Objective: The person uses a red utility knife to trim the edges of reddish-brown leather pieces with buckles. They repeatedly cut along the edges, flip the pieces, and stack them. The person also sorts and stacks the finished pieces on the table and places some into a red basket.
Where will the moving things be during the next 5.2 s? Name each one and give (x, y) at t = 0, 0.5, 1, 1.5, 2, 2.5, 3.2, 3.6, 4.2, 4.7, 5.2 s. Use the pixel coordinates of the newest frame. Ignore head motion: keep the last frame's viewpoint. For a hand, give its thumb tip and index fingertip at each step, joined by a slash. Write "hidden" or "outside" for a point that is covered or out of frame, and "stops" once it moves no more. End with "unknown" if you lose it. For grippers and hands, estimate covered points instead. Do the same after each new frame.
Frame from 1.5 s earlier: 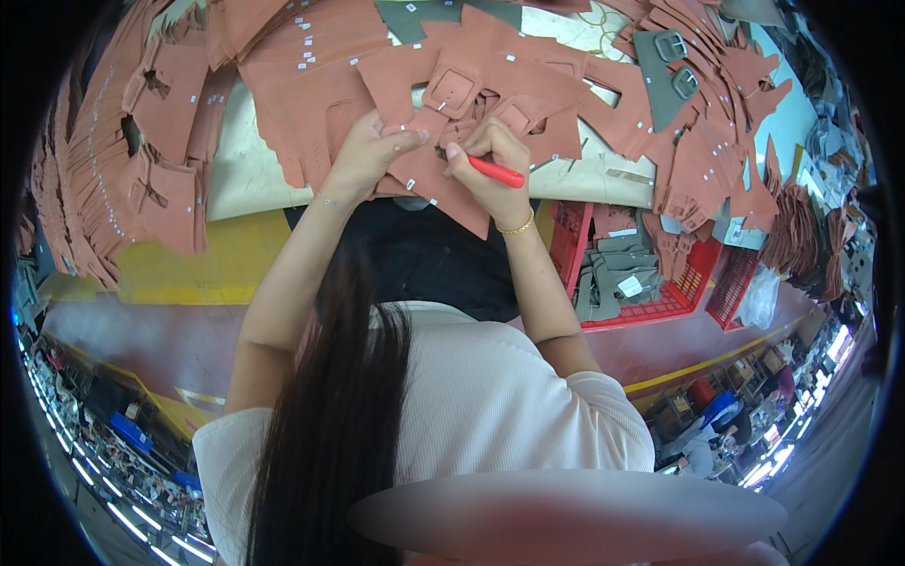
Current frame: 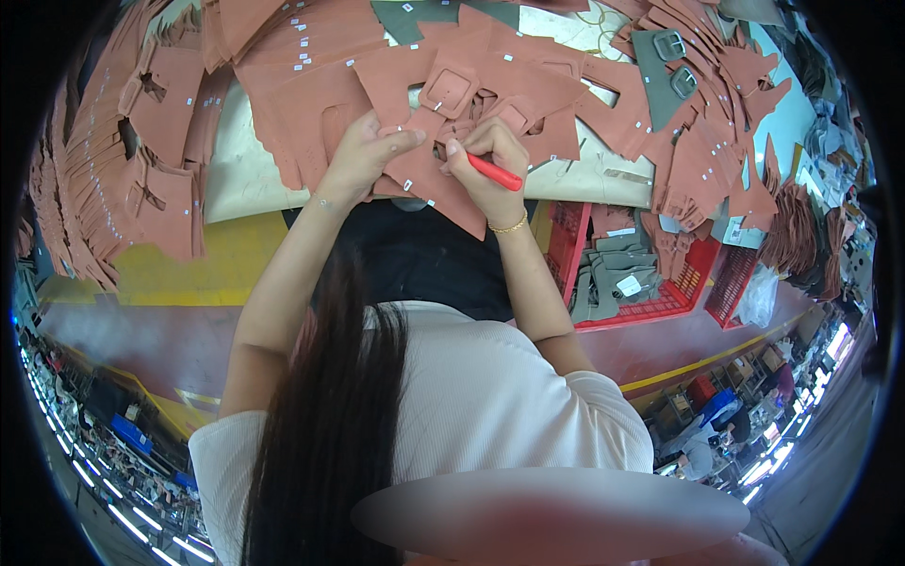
reddish-brown leather piece with buckles: (457, 113) (456, 113) (457, 113) (456, 114) (457, 115) (473, 112) (416, 82) (429, 103) (386, 50) (305, 1) outside
red-handled thread snips: (486, 168) (488, 165) (495, 162) (491, 166) (514, 160) (670, 188) (629, 262) (694, 368) (566, 262) (528, 210) (689, 103)
left hand: (420, 134)/(420, 110) (420, 134)/(419, 111) (420, 133)/(419, 111) (420, 134)/(419, 113) (422, 132)/(420, 110) (422, 115)/(437, 87) (411, 196)/(385, 57) (404, 216)/(378, 93) (348, 196)/(409, 92) (304, 264)/(357, 58) (282, 96)/(337, 30)
right hand: (448, 148)/(474, 160) (452, 144)/(476, 157) (451, 143)/(475, 157) (448, 145)/(474, 159) (467, 148)/(485, 157) (720, 193)/(677, 152) (601, 301)/(676, 283) (614, 391)/(710, 337) (468, 264)/(539, 94) (402, 269)/(431, 59) (552, 126)/outside

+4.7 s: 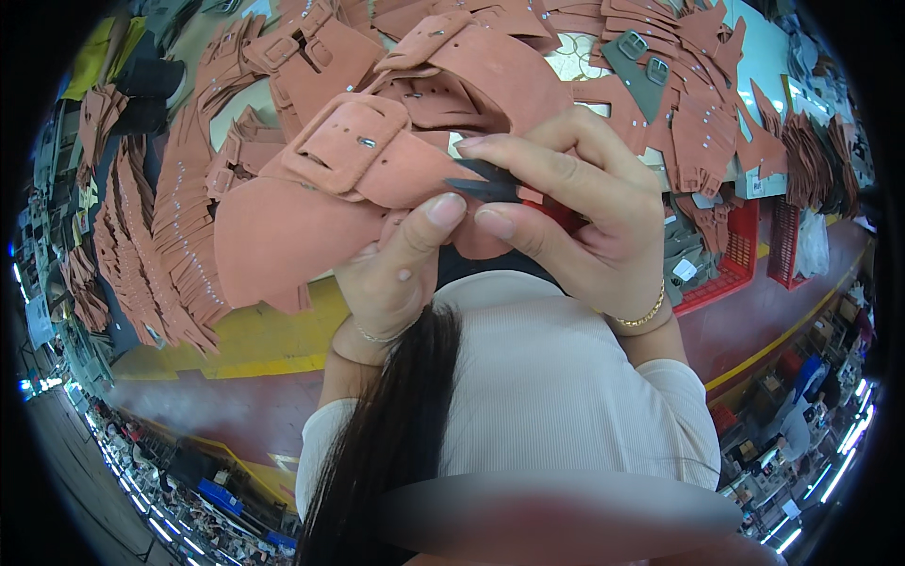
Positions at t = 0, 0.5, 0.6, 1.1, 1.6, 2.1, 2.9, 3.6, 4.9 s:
reddish-brown leather piece with buckles: (424, 134) (421, 113) (417, 112) (409, 99) (409, 99) (412, 97) (408, 92) (412, 93) (431, 79)
red-handled thread snips: (520, 191) (566, 126) (553, 130) (533, 145) (518, 133) (521, 132) (514, 125) (514, 131) (524, 114)
left hand: (446, 224)/(447, 152) (409, 169)/(418, 132) (405, 162)/(415, 128) (407, 147)/(369, 84) (410, 137)/(356, 77) (411, 136)/(357, 78) (431, 152)/(391, 82) (426, 147)/(376, 80) (444, 132)/(411, 79)
right hand: (481, 228)/(473, 150) (516, 160)/(518, 82) (513, 161)/(517, 83) (502, 166)/(473, 98) (484, 157)/(456, 104) (492, 160)/(463, 106) (485, 153)/(457, 103) (491, 129)/(460, 92) (499, 129)/(468, 92)

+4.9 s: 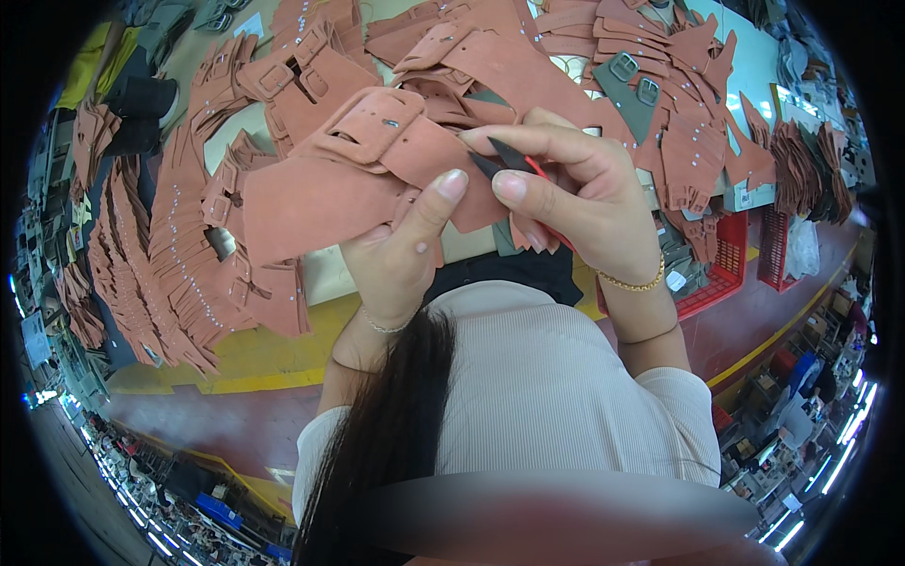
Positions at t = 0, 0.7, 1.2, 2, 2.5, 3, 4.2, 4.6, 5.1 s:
reddish-brown leather piece with buckles: (431, 127) (434, 105) (451, 100) (447, 108) (432, 83) (435, 80) (423, 84) stops
red-handled thread snips: (523, 170) (521, 168) (518, 134) (508, 135) (553, 106) (519, 128) (520, 127) (529, 127) (526, 141)
left hand: (446, 183)/(412, 126) (450, 167)/(423, 124) (455, 143)/(418, 96) (435, 142)/(407, 89) (425, 120)/(382, 80) (423, 120)/(400, 80) (427, 126)/(401, 76) (438, 128)/(415, 87) (446, 139)/(417, 91)
right hand: (499, 186)/(469, 146) (498, 153)/(468, 123) (499, 138)/(467, 111) (486, 146)/(460, 112) (529, 99)/(497, 53) (496, 148)/(466, 80) (500, 147)/(464, 90) (503, 138)/(468, 84) (510, 146)/(476, 89)

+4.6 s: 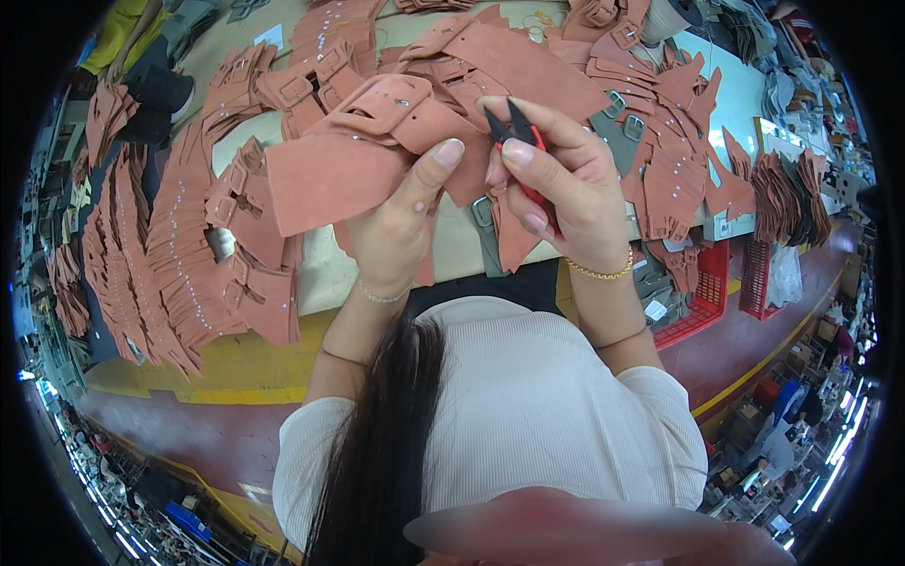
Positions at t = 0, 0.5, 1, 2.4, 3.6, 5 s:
reddish-brown leather piece with buckles: (438, 106) (442, 108) (441, 112) (449, 133) (474, 129) (439, 140)
red-handled thread snips: (525, 150) (522, 161) (519, 155) (534, 185) (541, 184) (572, 167)
left hand: (449, 146)/(432, 110) (454, 156)/(433, 114) (446, 153)/(423, 102) (460, 172)/(435, 135) (455, 158)/(466, 126) (447, 168)/(426, 127)
right hand: (502, 157)/(476, 111) (508, 164)/(483, 116) (503, 171)/(477, 122) (498, 199)/(494, 148) (501, 197)/(501, 136) (536, 173)/(546, 112)

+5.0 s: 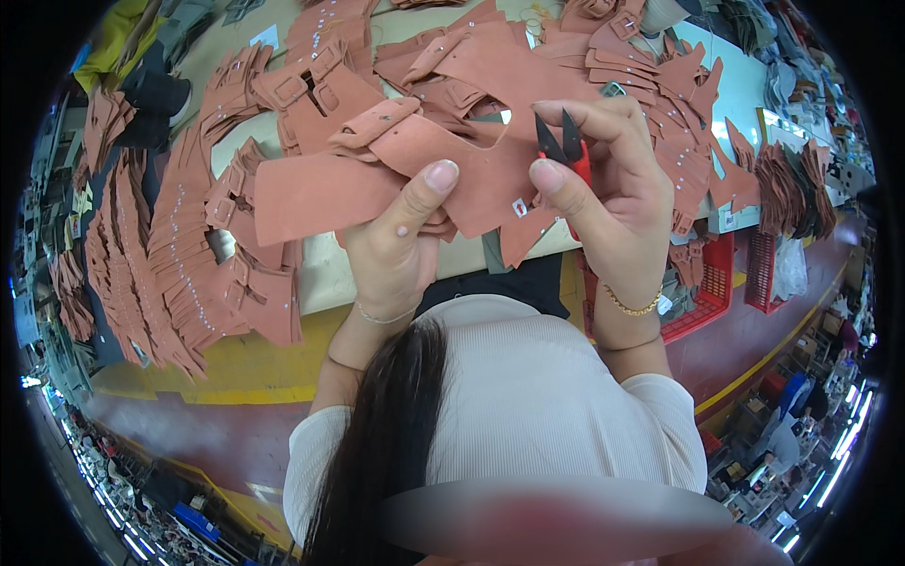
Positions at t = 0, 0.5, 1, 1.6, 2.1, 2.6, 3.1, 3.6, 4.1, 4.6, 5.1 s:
reddish-brown leather piece with buckles: (431, 134) (438, 143) (439, 147) (448, 157) (451, 155) (461, 166) (460, 175) (448, 182) (408, 186) (414, 169) (444, 172)
red-handled thread snips: (568, 158) (549, 151) (561, 159) (547, 155) (596, 121) (600, 139) (613, 133) (548, 190) (571, 156) hidden hidden
left hand: (440, 162)/(418, 122) (448, 167)/(432, 134) (456, 167)/(423, 123) (466, 179)/(436, 126) (443, 168)/(422, 119) (444, 175)/(432, 131) (443, 183)/(431, 138) (433, 191)/(436, 153) (402, 176)/(392, 153) (406, 165)/(406, 149) (432, 196)/(423, 157)
right hand: (531, 165)/(539, 102) (477, 169)/(501, 156) (500, 169)/(499, 141) (496, 159)/(501, 172) (552, 98)/(541, 85) (558, 128)/(566, 113) (554, 113)/(554, 97) (498, 210)/(507, 181) (524, 160)/(544, 151) (503, 176)/(515, 156) (522, 217)/(525, 206)

